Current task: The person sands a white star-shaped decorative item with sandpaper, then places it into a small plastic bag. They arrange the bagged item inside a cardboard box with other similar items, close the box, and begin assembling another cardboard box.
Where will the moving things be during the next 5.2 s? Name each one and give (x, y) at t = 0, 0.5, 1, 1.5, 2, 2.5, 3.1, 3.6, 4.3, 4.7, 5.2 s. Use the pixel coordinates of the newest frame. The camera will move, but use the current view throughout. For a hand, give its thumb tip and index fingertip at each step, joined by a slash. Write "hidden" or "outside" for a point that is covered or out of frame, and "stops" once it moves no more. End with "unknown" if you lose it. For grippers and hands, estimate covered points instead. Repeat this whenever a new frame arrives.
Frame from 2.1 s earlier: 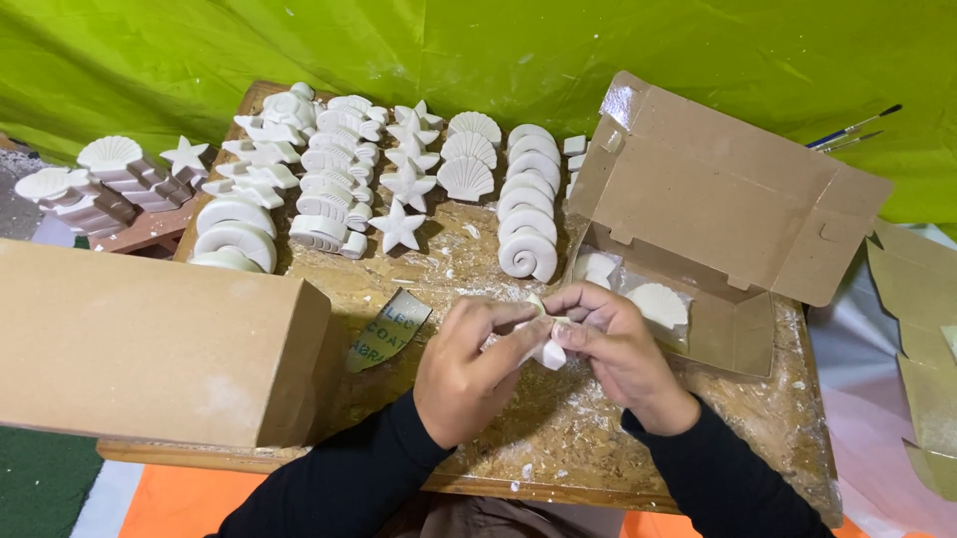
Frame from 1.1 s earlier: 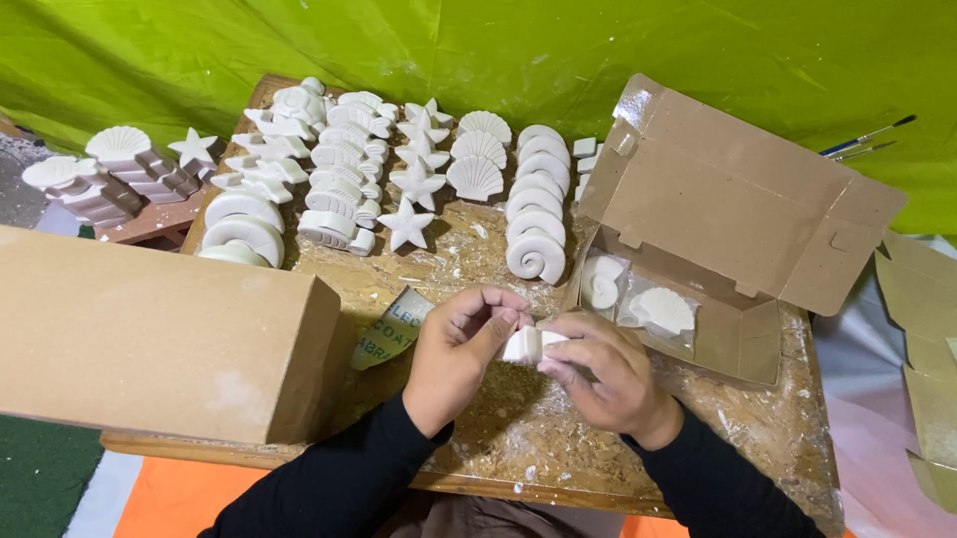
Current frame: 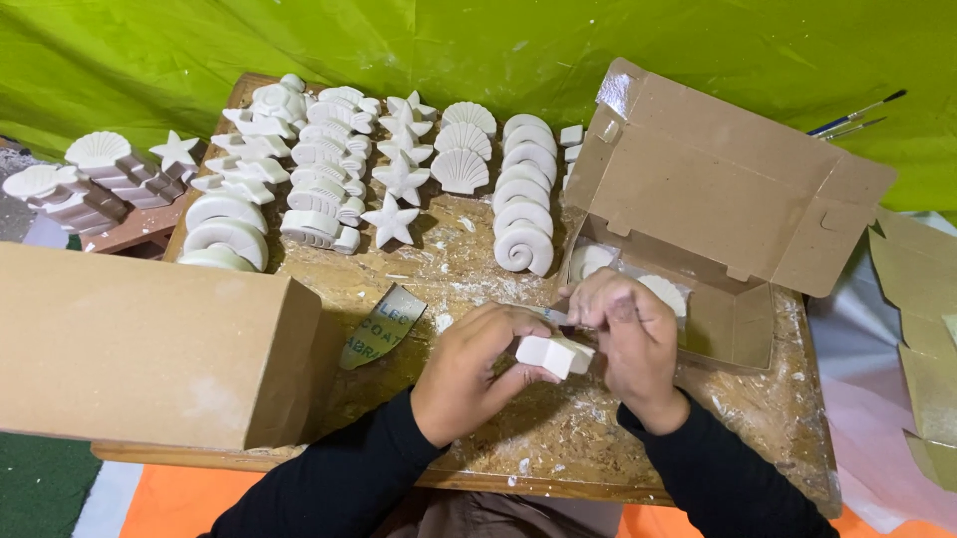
white plaster star: (553, 356) (542, 336) (542, 330) (533, 314) (533, 328) (525, 325) (550, 314) (532, 317) stops
left hand: (549, 366)/(543, 336) (526, 343)/(527, 327) (538, 345)/(540, 337) (524, 328)/(516, 294) (508, 317)/(523, 316) (504, 307)/(525, 278) (506, 335)/(529, 289) (519, 333)/(520, 314) (513, 325)/(499, 316) (516, 323)/(515, 279) (510, 315)/(531, 295)
right hand: (615, 301)/(588, 334) (563, 343)/(546, 308) (555, 329)/(544, 310) (544, 343)/(554, 296) (534, 345)/(543, 286) (534, 340)/(517, 333) (565, 333)/(562, 295) (542, 356)/(545, 337) (552, 332)/(560, 298) (541, 344)/(544, 307) (547, 342)/(551, 300)

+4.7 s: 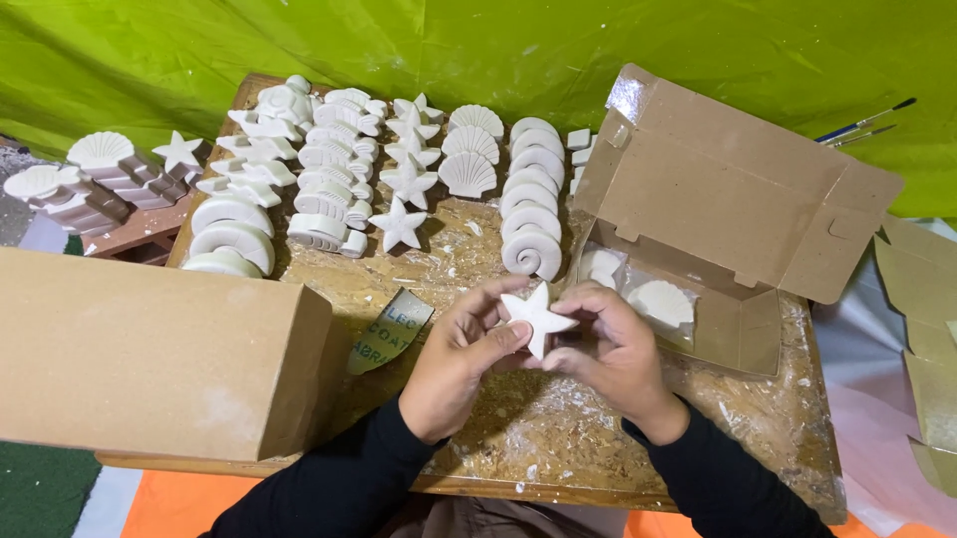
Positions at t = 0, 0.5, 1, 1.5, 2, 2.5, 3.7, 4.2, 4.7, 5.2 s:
white plaster star: (537, 318) (536, 318) (538, 323) (530, 326) (530, 332) (526, 327) (470, 310) (488, 316) (528, 362) (500, 320)
small clear plastic bag: hidden hidden hidden hidden hidden hidden hidden outside (790, 343) (576, 315)
left hand: (526, 327)/(523, 282) (519, 318)/(539, 297) (527, 327)/(539, 302) (514, 317)/(529, 270) (515, 317)/(542, 295) (517, 311)/(552, 326) (450, 277)/(498, 292) (468, 284)/(514, 298) (515, 335)/(567, 324) (486, 307)/(532, 289)
right hand: (550, 348)/(553, 311) (556, 346)/(560, 303) (555, 335)/(559, 307) (550, 348)/(547, 325) (569, 323)/(555, 312) (516, 393)/(536, 296) outside outside (834, 294)/(805, 313) (606, 302)/(600, 282)

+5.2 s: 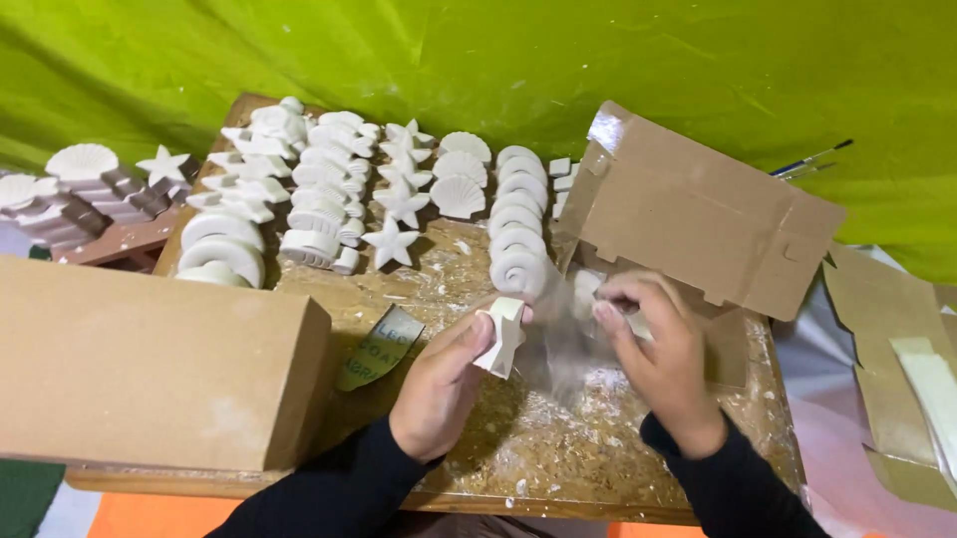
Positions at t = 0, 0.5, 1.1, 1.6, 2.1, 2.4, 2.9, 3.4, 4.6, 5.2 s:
white plaster star: (501, 335) (529, 366) (644, 430) (626, 400) (581, 412) (671, 315) (683, 285) (619, 346) (617, 344) (633, 311)
small clear plastic bag: (568, 332) (543, 318) (498, 293) (545, 354) (521, 388) (523, 379) (524, 385) (527, 384) (550, 376) (565, 370)
left hand: (489, 322)/(529, 306) (529, 344)/(558, 329) (459, 350)/(474, 295) (465, 354)/(495, 360) (526, 351)/(506, 292) (516, 352)/(510, 316) (501, 353)/(522, 352) (520, 353)/(518, 350) (516, 341)/(515, 335) (536, 351)/(544, 347)
right hand: (596, 319)/(590, 300) (525, 389)/(515, 343) (661, 427)/(623, 407) (650, 403)/(611, 370) (587, 441)/(570, 400) (698, 345)/(668, 282) (730, 296)/(704, 252) (597, 334)/(593, 324) (593, 334)/(579, 320) (649, 329)/(673, 277)

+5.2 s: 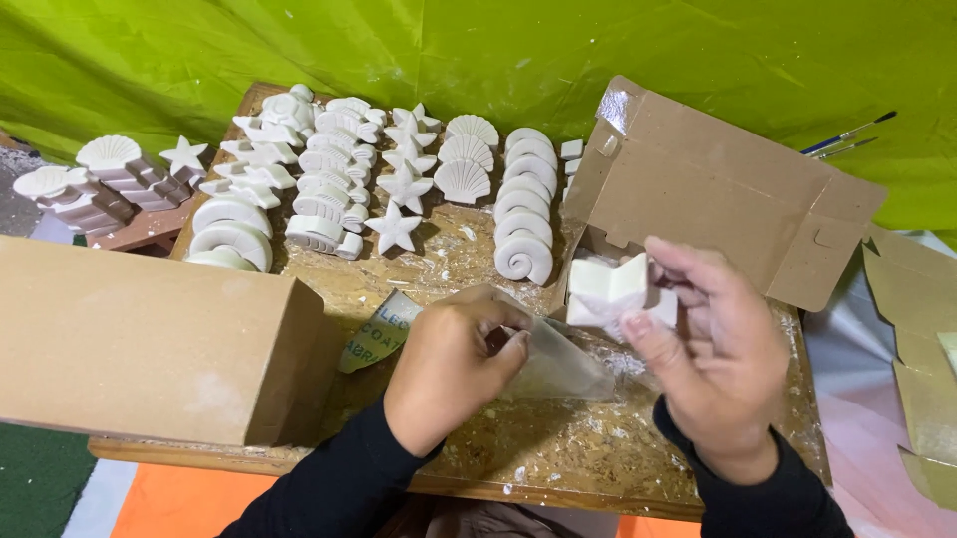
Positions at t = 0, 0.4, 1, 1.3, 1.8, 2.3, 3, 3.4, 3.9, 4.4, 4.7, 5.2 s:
white plaster star: (616, 294) (554, 332) (553, 344) (602, 334) hidden hidden hidden hidden (527, 302) (462, 311) (461, 318) (446, 305)
small clear plastic bag: (553, 356) (549, 379) (538, 373) (566, 332) (652, 296) (670, 310) (713, 341) (682, 292) (588, 247) (528, 289) (541, 295) (504, 269)
left hand: (523, 336)/(532, 332) (538, 348)/(541, 316) (513, 350)/(540, 319) (541, 342)/(561, 323) (649, 282)/(678, 274) (676, 299)/(723, 293) (688, 299)/(762, 222) (664, 284)/(740, 209) (509, 324)/(509, 280) (460, 317)/(462, 292) (469, 335)/(466, 307) (452, 321)/(444, 275)
right hand: (632, 313)/(659, 257) (558, 362)/(593, 345) (562, 371)/(553, 350) (582, 362)/(586, 351) (670, 295)/(669, 253) (662, 291)/(719, 295) (850, 393)/(847, 300) (564, 352)/(582, 274) (519, 328)/(563, 262) (648, 242)/(634, 216) (599, 228)/(621, 160) (621, 274)/(603, 267)

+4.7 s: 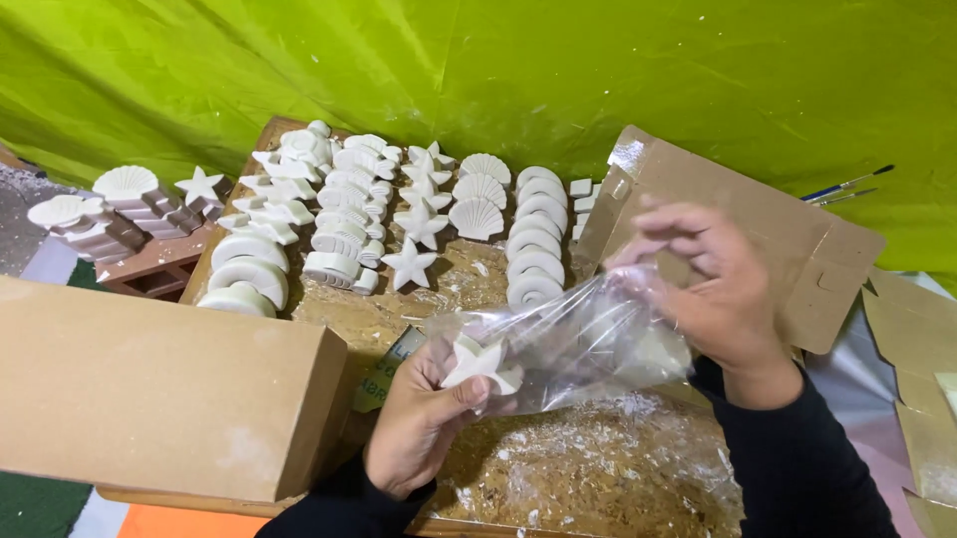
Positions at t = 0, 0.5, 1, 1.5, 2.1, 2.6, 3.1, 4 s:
white plaster star: (480, 366) (465, 353) (477, 350) (488, 358) (499, 384) (506, 361) (519, 366) (534, 338)
small clear plastic bag: (561, 347) (523, 318) (537, 314) (500, 309) (500, 311) (508, 299) (547, 332) (552, 315)
left hand: (489, 385)/(484, 354) (471, 370)/(461, 320) (478, 367)/(474, 334) (450, 356)/(443, 349) (440, 378)/(432, 375) (465, 349)/(465, 363) (472, 349)/(484, 363) (519, 335)/(511, 320)
right hand: (617, 282)/(640, 220) (640, 328)/(621, 320) (558, 335)/(545, 311) (611, 299)/(557, 270) (488, 411)/(445, 393) (585, 349)/(538, 286) (558, 346)/(553, 322) (567, 317)/(558, 316)

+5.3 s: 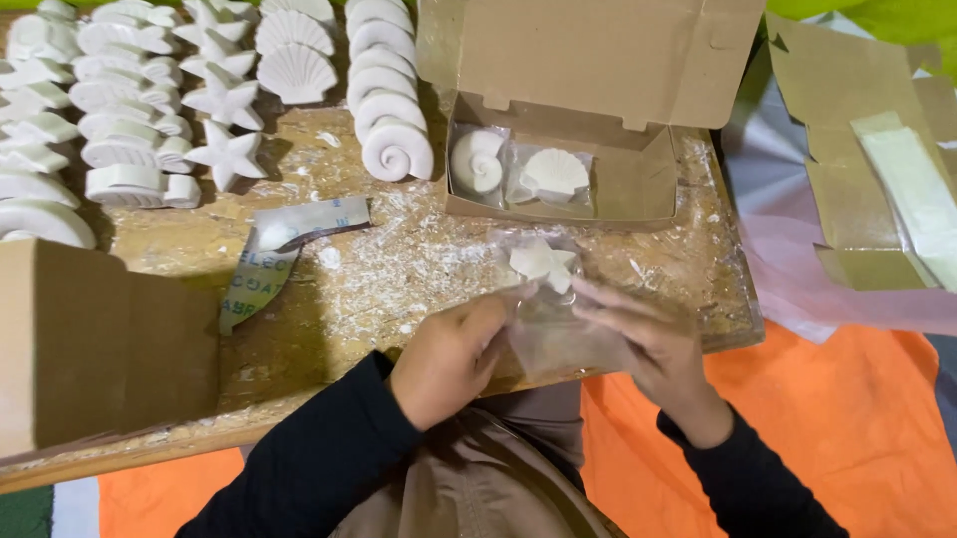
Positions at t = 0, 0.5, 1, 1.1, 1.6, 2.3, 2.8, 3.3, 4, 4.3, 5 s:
white plaster star: (543, 265) (544, 278) (544, 278) (544, 278) (545, 275) (543, 280) (543, 276) (545, 276) (545, 276) (544, 301) (541, 311)
small clear plastic bag: (553, 303) (543, 329) (541, 300) (541, 300) (546, 305) (542, 309) (541, 293) (540, 292) (542, 290) (543, 304) (543, 306)
left hand: (509, 325)/(514, 323) (528, 380)/(541, 367) (508, 351)/(501, 317) (504, 344)/(487, 328) (520, 412)/(535, 335) (502, 396)/(526, 331) (507, 355)/(508, 351) (503, 351)/(508, 344) (509, 336)/(507, 336) (503, 334)/(508, 347) (505, 296)/(504, 288)
right hand: (599, 330)/(583, 317) (566, 375)/(569, 370) (588, 360)/(584, 352) (586, 357)/(594, 338) (560, 409)/(560, 327) (570, 378)/(557, 332) (591, 365)/(586, 347) (580, 351)/(569, 339) (581, 344)/(571, 336) (595, 351)/(583, 350) (581, 297)/(589, 317)

